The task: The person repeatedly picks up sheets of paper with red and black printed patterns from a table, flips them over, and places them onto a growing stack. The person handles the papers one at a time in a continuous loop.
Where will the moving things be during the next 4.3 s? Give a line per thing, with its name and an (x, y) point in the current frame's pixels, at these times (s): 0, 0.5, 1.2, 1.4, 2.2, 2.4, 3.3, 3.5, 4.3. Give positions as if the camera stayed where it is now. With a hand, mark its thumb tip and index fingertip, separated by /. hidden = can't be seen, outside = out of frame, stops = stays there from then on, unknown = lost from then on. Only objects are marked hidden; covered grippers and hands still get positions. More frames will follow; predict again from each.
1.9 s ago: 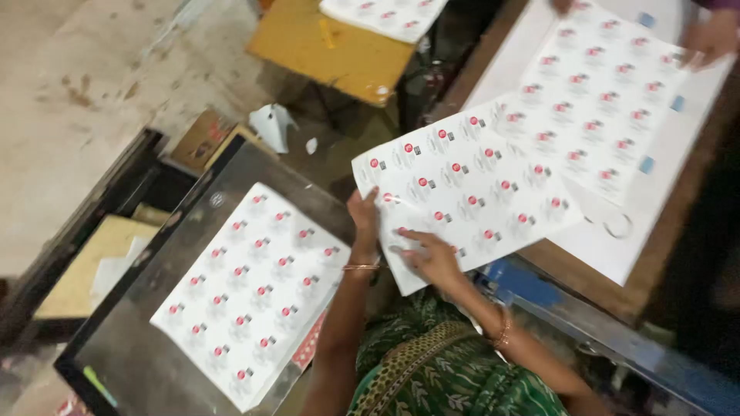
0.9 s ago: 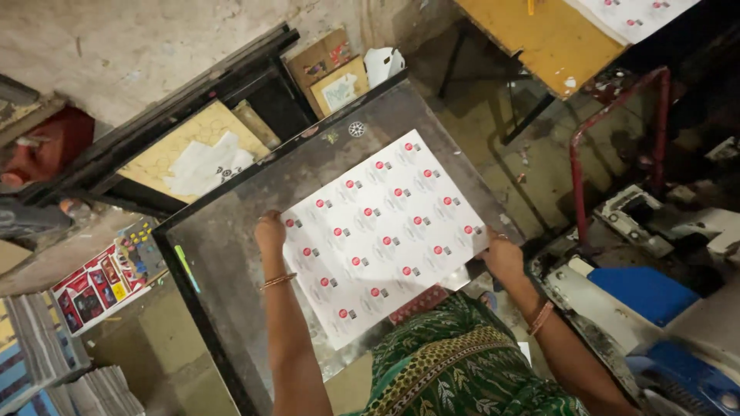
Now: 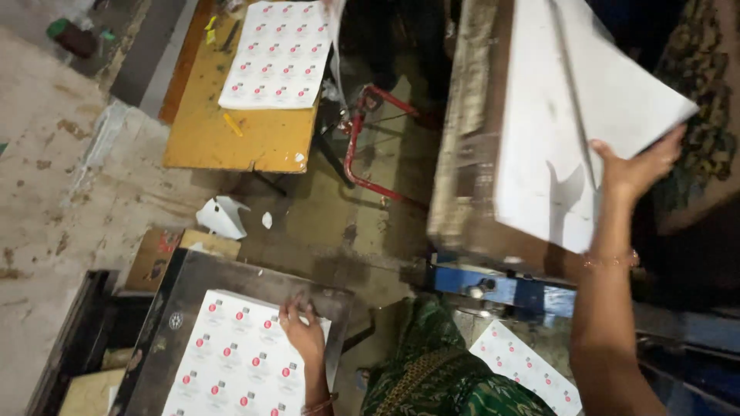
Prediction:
white sheet with red and black print: (619, 87) (344, 247) (243, 391) (264, 372) (263, 337) (263, 337) (263, 337) hidden hidden
white sheet with red and black print: hidden (445, 113) (445, 113) (445, 113) (445, 113) (445, 113) (250, 334) (240, 387) (269, 368)
left hand: (308, 307)/(298, 298) (297, 312)/(297, 310) outside outside (307, 301)/(297, 293) (316, 282)/(306, 273) (178, 399)/(173, 398) outside (180, 414)/outside
right hand: (598, 144)/(684, 129) (322, 354)/(308, 336) (327, 335)/(295, 305) (335, 318)/(315, 291) (489, 215)/(485, 222) (608, 135)/(660, 111) (321, 324)/(310, 312) (327, 354)/(314, 337) (359, 316)/(346, 287)

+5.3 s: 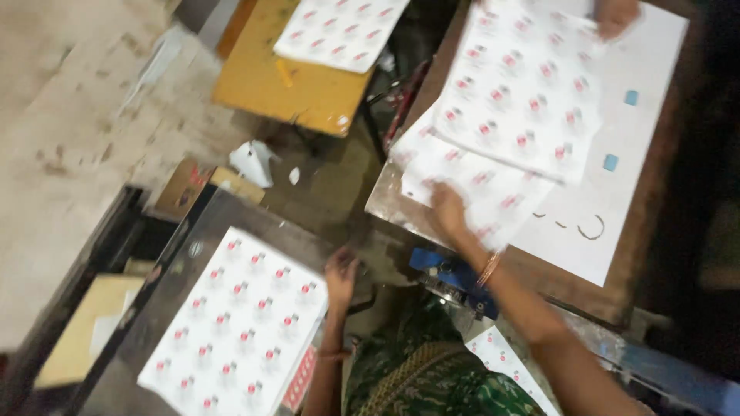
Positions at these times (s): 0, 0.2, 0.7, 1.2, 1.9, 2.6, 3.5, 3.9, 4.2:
white sheet with red and black print: (474, 185) (345, 226) (189, 346) (194, 344) (219, 319) stops
white sheet with red and black print: (520, 87) (520, 87) (520, 87) (520, 87) (520, 87) hidden hidden (719, 129) (386, 149)
left hand: (355, 261)/(346, 250) (297, 268)/(299, 268) (173, 363)/(169, 363) (185, 341)/(178, 338) (305, 273)/(295, 261) (363, 214)/(353, 204) (240, 265)/(236, 258) (246, 282)/(237, 273) (346, 303)/(302, 257)
right hand: (428, 207)/(429, 189) (321, 310)/(304, 290) (318, 317)/(305, 300) (336, 291)/(332, 268) (613, 249)/(613, 247) (393, 247)/(391, 240) unknown

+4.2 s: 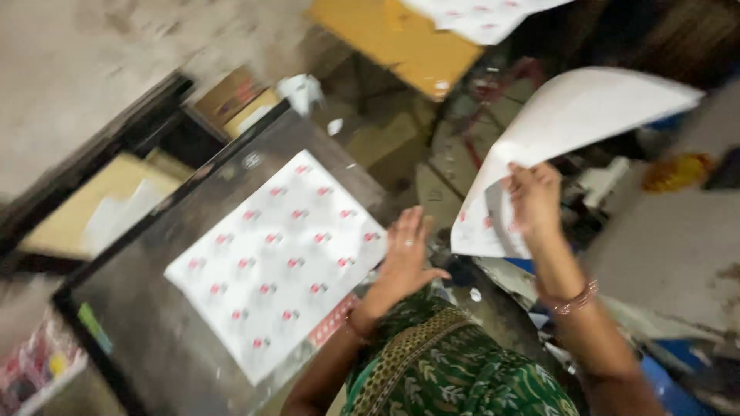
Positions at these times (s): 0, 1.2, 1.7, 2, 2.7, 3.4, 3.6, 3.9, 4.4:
white sheet with red and black print: (543, 139) (301, 267) (310, 257) (304, 238) (304, 238) (304, 238) (304, 238) hidden hidden
white sheet with red and black print: hidden hidden hidden hidden outside (471, 201) (321, 235) (272, 265) (277, 275)
left hand: (445, 276)/(421, 215) (190, 272)/(185, 275) (195, 251)/(195, 248) (276, 229)/(281, 215) (491, 265)/(497, 269) (354, 247)/(351, 237) (245, 277)/(238, 271) (198, 287)/(183, 284) (193, 260)/(190, 259)
right hand: (517, 168)/(518, 170) (356, 258)/(356, 233) (392, 259)/(397, 228) (342, 286)/(355, 231) (703, 328)/outside (401, 283)/(393, 260) (378, 281)/(370, 261) (381, 288)/(368, 247) (395, 273)/(395, 238)

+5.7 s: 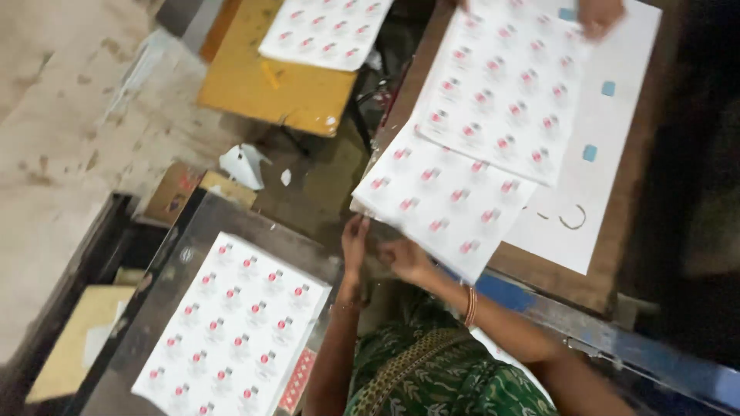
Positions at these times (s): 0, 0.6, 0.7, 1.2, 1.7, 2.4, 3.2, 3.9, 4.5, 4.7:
white sheet with red and black print: (445, 196) (220, 323) (216, 350) (234, 355) (305, 285) (305, 285) hidden hidden hidden hidden
white sheet with red and black print: (506, 87) hidden hidden hidden hidden (608, 132) (248, 334) stops
left hand: (366, 222)/(362, 217) (158, 353)/(153, 351) (161, 381)/(153, 382) (183, 369)/(164, 373) (316, 263)/(310, 256) (394, 247)/(386, 233) (193, 391)/(187, 397) (185, 364)/(168, 364) (301, 293)/(315, 275) (346, 351)/(353, 326)
right hand: (393, 247)/(390, 242) (306, 324)/(295, 311) (315, 337)/(302, 320) (331, 295)/(323, 280) (444, 286)/(440, 283) (548, 151)/(569, 148) (327, 324)/(299, 297) (340, 280)/(339, 266) (297, 282)/(274, 279) (324, 278)/(332, 273)

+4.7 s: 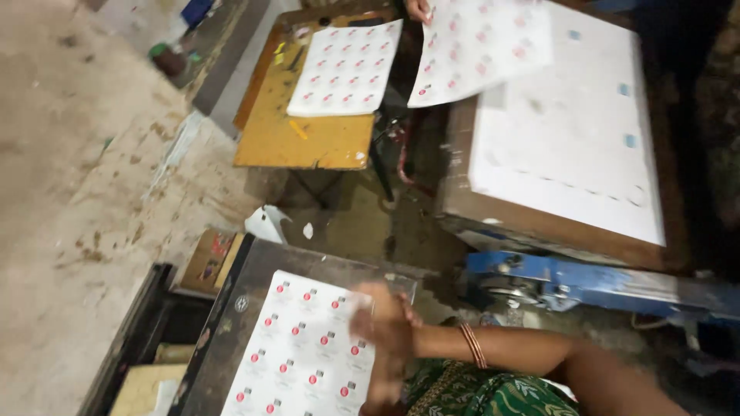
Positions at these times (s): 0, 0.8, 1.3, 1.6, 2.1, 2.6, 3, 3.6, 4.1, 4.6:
white sheet with red and black print: (480, 49) (480, 49) (480, 49) (480, 49) (480, 49) (530, 141) (319, 302) (294, 374) (302, 367) (328, 315)
left hand: (406, 353)/(407, 332) (382, 290)/(383, 296) (392, 301)/(368, 276) (391, 274)/(396, 277) (447, 244)/(462, 255) (433, 267)/(428, 261) (282, 389)/(278, 394) outside (246, 391)/(229, 395) (371, 283)/(365, 275)
right hand: (366, 303)/(372, 299) (388, 294)/(367, 296) (362, 300)/(343, 282) (394, 299)/(382, 291) (555, 236)/(543, 236) (499, 196)/(505, 188) (386, 330)/(367, 319) (396, 310)/(372, 287) (415, 319)/(403, 296) (708, 147)/(737, 138)

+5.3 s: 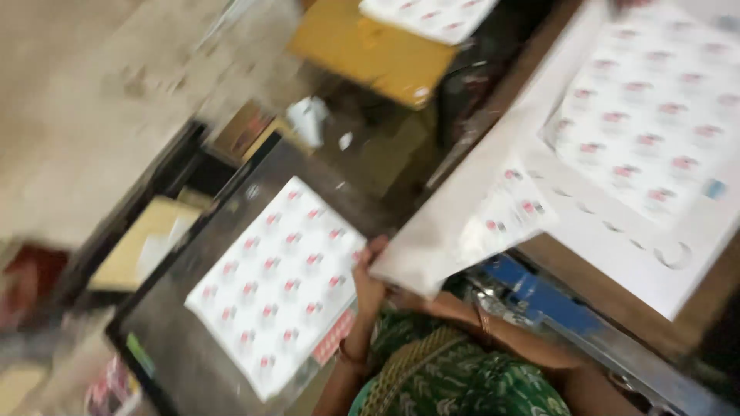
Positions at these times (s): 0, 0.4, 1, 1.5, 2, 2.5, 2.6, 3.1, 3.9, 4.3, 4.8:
white sheet with red and black print: (468, 220) (291, 283) (312, 286) (305, 263) (305, 263) (305, 263) (305, 263) hidden hidden hidden hidden
white sheet with red and black print: (647, 116) hidden hidden hidden outside (422, 210) (353, 238) (298, 283) (327, 268) stops
white sheet with red and black print: hidden hidden hidden hidden hidden (629, 130) (629, 130) (629, 130) (629, 130) (629, 130) (602, 184)
left hand: (380, 265)/(375, 243) (229, 322)/(226, 324) (216, 293)/(206, 293) (295, 267)/(282, 262) (387, 242)/(381, 231) (331, 244)/(327, 246) (283, 267)/(276, 268) (224, 296)/(208, 300) (353, 260)/(343, 247) (411, 238)/(405, 225) (444, 257)/(427, 238)
right hand: (410, 251)/(414, 233) (347, 308)/(335, 288) (392, 280)/(391, 253) (473, 284)/(480, 263) outside (392, 291)/(378, 270) (393, 285)/(381, 266) (408, 284)/(396, 242) (488, 287)/(487, 274) outside (499, 234)/(503, 219)

